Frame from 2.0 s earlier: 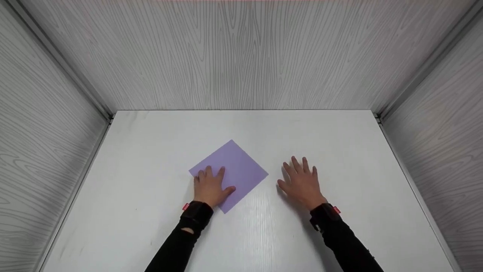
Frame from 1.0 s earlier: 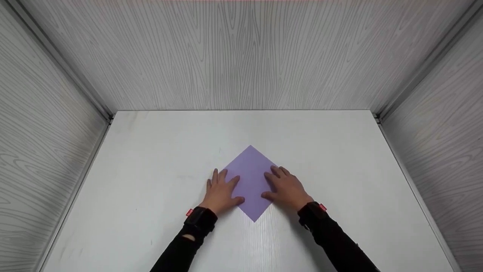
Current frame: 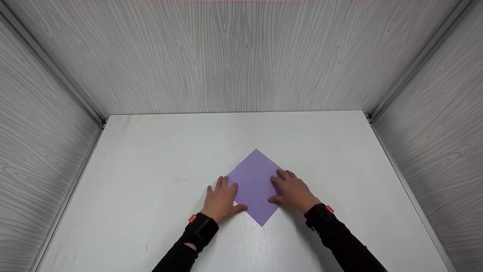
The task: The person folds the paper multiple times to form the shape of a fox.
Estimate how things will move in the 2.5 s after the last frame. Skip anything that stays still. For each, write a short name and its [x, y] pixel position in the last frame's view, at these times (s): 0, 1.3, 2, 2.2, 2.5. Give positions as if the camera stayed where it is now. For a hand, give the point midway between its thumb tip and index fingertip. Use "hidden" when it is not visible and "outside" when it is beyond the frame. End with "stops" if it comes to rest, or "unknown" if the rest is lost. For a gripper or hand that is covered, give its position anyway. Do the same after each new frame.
right hand: [267, 185] [254, 155] [251, 156] [250, 157] [253, 148]

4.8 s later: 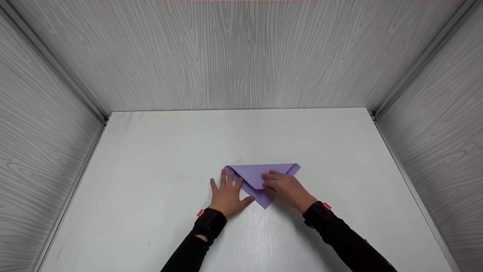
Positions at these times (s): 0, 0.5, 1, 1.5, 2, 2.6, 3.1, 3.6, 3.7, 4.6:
right hand: [262, 184] [262, 189] [261, 188] [262, 192] [266, 194] [266, 194] [265, 194] [263, 194] stops

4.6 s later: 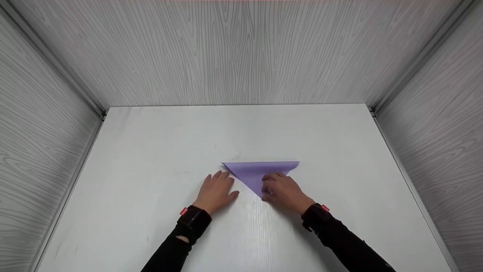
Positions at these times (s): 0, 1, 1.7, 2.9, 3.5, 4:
left hand: [234, 182] [255, 172] [256, 172] [228, 165] [246, 170] [246, 171]

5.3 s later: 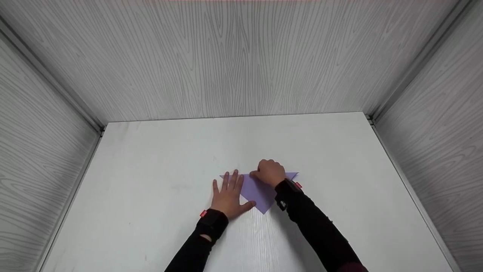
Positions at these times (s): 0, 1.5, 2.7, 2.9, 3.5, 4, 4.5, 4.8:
left hand: [245, 185] [246, 185] [244, 194] [245, 195] [246, 186] [252, 171] [255, 174] [255, 174]
right hand: [252, 172] [292, 171] [264, 177] stops

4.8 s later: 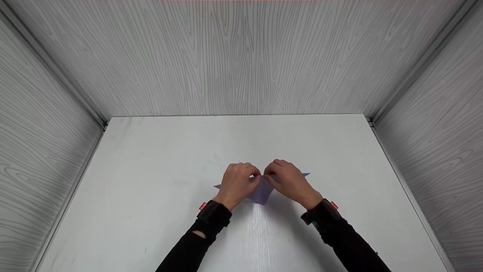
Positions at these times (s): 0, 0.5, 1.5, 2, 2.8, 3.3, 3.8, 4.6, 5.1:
purple paper sheet: [263, 187] [261, 187] [273, 183] [270, 183] [262, 187] [254, 188] [250, 187] stops
left hand: [256, 171] [254, 172] [226, 172] [227, 167] [250, 174] [244, 174] [238, 173] stops
right hand: [263, 172] [263, 174] [274, 170] [272, 170] [258, 173] [266, 175] [275, 176] [288, 176] [291, 166]

